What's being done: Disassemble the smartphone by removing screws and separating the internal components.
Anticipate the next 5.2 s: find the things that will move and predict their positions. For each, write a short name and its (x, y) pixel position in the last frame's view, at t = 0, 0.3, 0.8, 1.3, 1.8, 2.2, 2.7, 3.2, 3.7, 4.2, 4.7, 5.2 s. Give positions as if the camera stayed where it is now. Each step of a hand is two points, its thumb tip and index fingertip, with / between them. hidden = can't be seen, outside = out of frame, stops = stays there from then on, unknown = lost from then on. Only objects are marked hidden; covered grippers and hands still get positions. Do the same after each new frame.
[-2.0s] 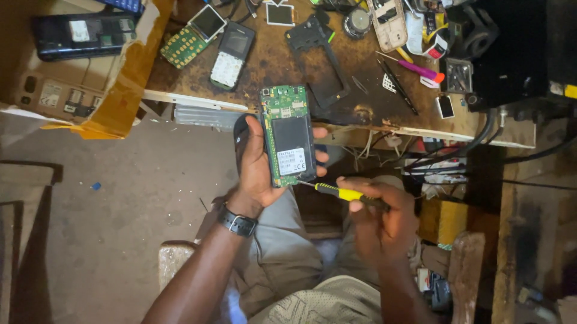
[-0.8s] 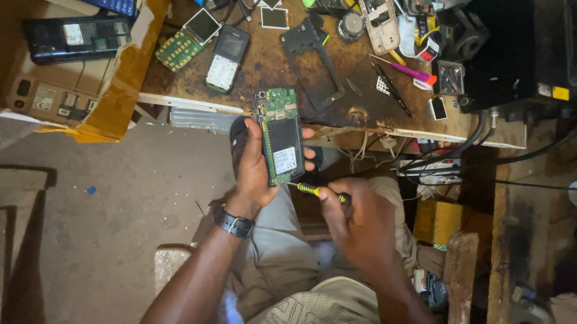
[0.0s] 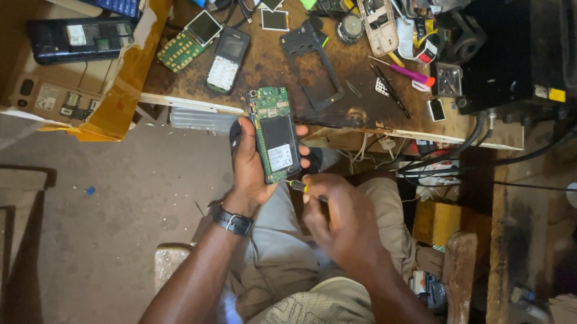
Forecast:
yellow and black screwdriver: (306, 188) (300, 187) (310, 186) (300, 186) (312, 191) (313, 193) (321, 191) (320, 190) (320, 192) (321, 192) (324, 194) (340, 189)
left hand: (241, 123)/(304, 130) (240, 123)/(301, 130) (240, 124)/(297, 126) (238, 124)/(298, 131) (245, 126)/(309, 137) (243, 124)/(309, 135) (243, 125)/(307, 133) (240, 125)/(302, 131) (242, 126)/(304, 131) (241, 126)/(300, 127) (238, 125)/(301, 127) (232, 126)/(288, 119)
right hand: (313, 203)/(309, 193) (306, 198)/(312, 182) (308, 193)/(322, 180) (304, 203)/(304, 194) (321, 206)/(318, 198) (322, 204)/(315, 188) (319, 195)/(317, 183) (313, 199)/(321, 178) (326, 204)/(329, 193) (324, 199)/(324, 201) (322, 205)/(336, 198) (333, 201)/(359, 188)

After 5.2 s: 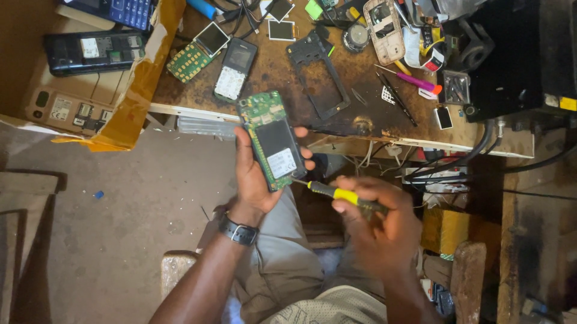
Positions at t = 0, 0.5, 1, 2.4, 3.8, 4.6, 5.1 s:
black smartphone body with white label: (272, 142) (258, 133) (252, 133) (277, 146) (287, 150) (288, 151) (294, 162)
green L-shaped circuit board: (261, 109) (245, 99) (239, 99) (274, 111) (285, 118) (287, 119) (293, 131)
yellow and black screwdriver: (343, 194) (309, 130) (299, 140) (377, 94) (391, 92) stops
small thin metal pry blade: (360, 97) (360, 97) (360, 97) (360, 97) (353, 119) (354, 131) (351, 158)
left hand: (238, 132)/(292, 125) (220, 122)/(280, 107) (219, 118)/(270, 102) (238, 126)/(305, 118) (252, 132)/(316, 128) (254, 130)/(316, 125) (260, 142)/(319, 139)
right hand: (336, 206)/(362, 193) (319, 150)/(313, 137) (308, 160)/(301, 145) (375, 102)/(381, 103) (356, 124)/(362, 119) (347, 136)/(350, 133) (351, 161)/(349, 161)

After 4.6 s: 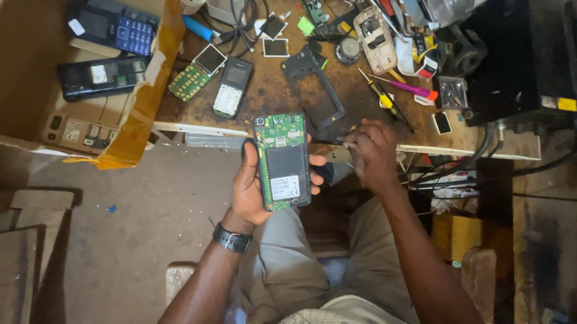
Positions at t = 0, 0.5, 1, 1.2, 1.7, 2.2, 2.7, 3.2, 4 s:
black smartphone body with white label: (282, 163) (288, 173) (291, 199) (285, 198) (288, 199) (290, 203) (292, 205) (293, 204) (290, 209)
green L-shaped circuit board: (279, 132) (286, 143) (286, 172) (280, 172) (281, 175) (282, 180) stops
small thin metal pry blade: (345, 141) (335, 169) (338, 180) (336, 187) (326, 175) (330, 174) (327, 175) stops
left hand: (248, 145)/(309, 136) (255, 155)/(313, 150) (262, 184)/(309, 169) (257, 185)/(299, 172) (249, 177)/(305, 162) (246, 178)/(290, 169) (249, 181)/(296, 170) (260, 179)/(307, 165) (255, 185)/(309, 174)
right hand: (343, 145)/(346, 142) (344, 170)/(344, 170) (326, 186)/(328, 180) (326, 188)/(324, 180) (326, 171)/(323, 176) (332, 174)/(327, 176) (329, 175)/(325, 173) (322, 178)/(321, 176) (325, 169)/(321, 176)

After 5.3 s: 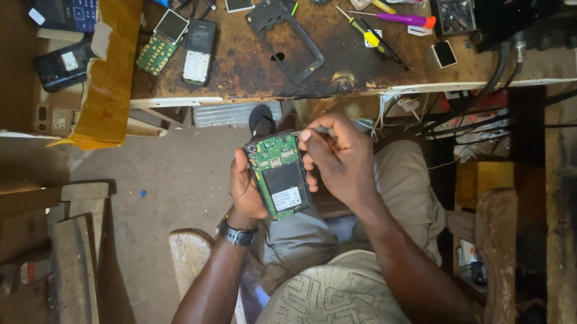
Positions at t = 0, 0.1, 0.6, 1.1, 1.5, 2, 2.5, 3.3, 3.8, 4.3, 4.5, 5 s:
black smartphone body with white label: (279, 176) (280, 177) (280, 178) (286, 184) stops
green L-shaped circuit board: (272, 152) (272, 152) (273, 154) (284, 160) (283, 157) (283, 156) (284, 158) stops
small thin metal pry blade: (299, 134) (300, 134) (301, 137) (311, 126) (311, 132) (309, 138) (311, 134) (312, 133) (314, 126) (316, 127) stops
left hand: (237, 151)/(299, 142) (237, 152)/(298, 141) (239, 151)/(302, 147) (252, 155)/(309, 157) (249, 152)/(309, 154) (250, 151)/(309, 154) (252, 151)/(309, 155) (256, 148)/(312, 155) stops
right hand: (308, 131)/(306, 133) (308, 135)/(305, 135) (308, 136)/(302, 133) (309, 131)/(309, 141) (314, 132)/(313, 137) (314, 136)/(304, 137) (313, 135)/(311, 144) (311, 133)/(314, 146) (313, 134)/(315, 146) (313, 134)/(314, 139) (314, 134)/(315, 144) (317, 131)/(315, 136)

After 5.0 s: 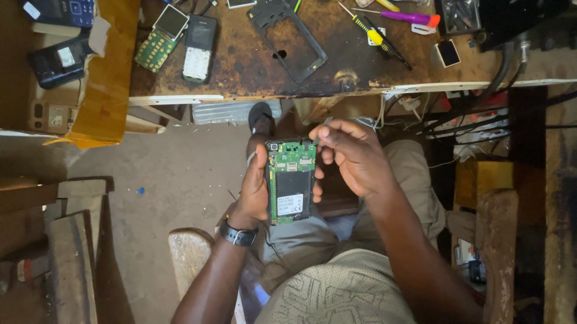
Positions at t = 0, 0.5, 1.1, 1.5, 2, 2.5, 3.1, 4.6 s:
black smartphone body with white label: (290, 182) (290, 181) (286, 179) (261, 164) (256, 160) (260, 165) (257, 163) (255, 165)
green L-shaped circuit board: (290, 157) (288, 154) (284, 154) (242, 137) (235, 140) (250, 149) (246, 146) (241, 140)
small thin metal pry blade: (323, 129) (319, 131) (321, 137) (313, 188) (285, 212) (279, 207) (280, 206) (291, 193)
left hand: (260, 147)/(314, 155) (258, 145)/(313, 155) (255, 149)/(308, 148) (213, 140)/(267, 117) (209, 152)/(255, 121) (224, 165)/(262, 125) (223, 163)/(266, 133) (209, 151)/(261, 119)
right hand: (320, 130)/(318, 136) (315, 127)/(314, 132) (328, 126)/(328, 129) (322, 184)/(326, 175) (279, 219)/(280, 215) (279, 208)/(283, 202) (280, 207)/(285, 203) (303, 189)/(293, 183)

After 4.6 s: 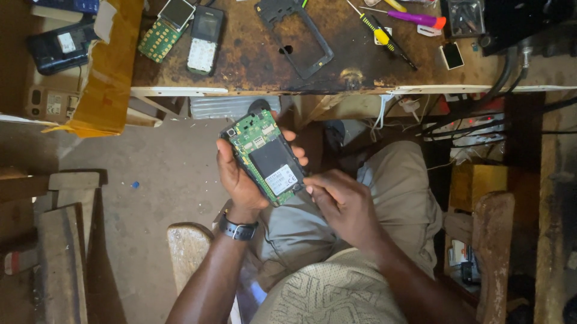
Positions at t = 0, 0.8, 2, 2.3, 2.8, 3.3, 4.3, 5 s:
black smartphone body with white label: (265, 159) (272, 163) (274, 157) (287, 164) (297, 175) (299, 174) (297, 173) (295, 173)
green L-shaped circuit board: (252, 133) (264, 139) (261, 129) (283, 135) (308, 151) (345, 148) (363, 153) (355, 159)
small thin metal pry blade: (304, 188) (306, 196) (343, 45) (349, 50) stops
left hand: (219, 144)/(272, 113) (229, 142)/(289, 123) (224, 135)/(286, 122) (239, 131)/(301, 123) (264, 131)/(311, 138) (259, 139)/(323, 146) (263, 147)/(322, 146) (263, 146)/(315, 145)
right hand: (313, 185)/(303, 178) (311, 192)/(313, 180) (345, 53)/(356, 37) (292, 144)/(294, 115) (306, 167)/(307, 136) (345, 160)/(344, 125) (376, 156)/(341, 134) (368, 163)/(335, 143)

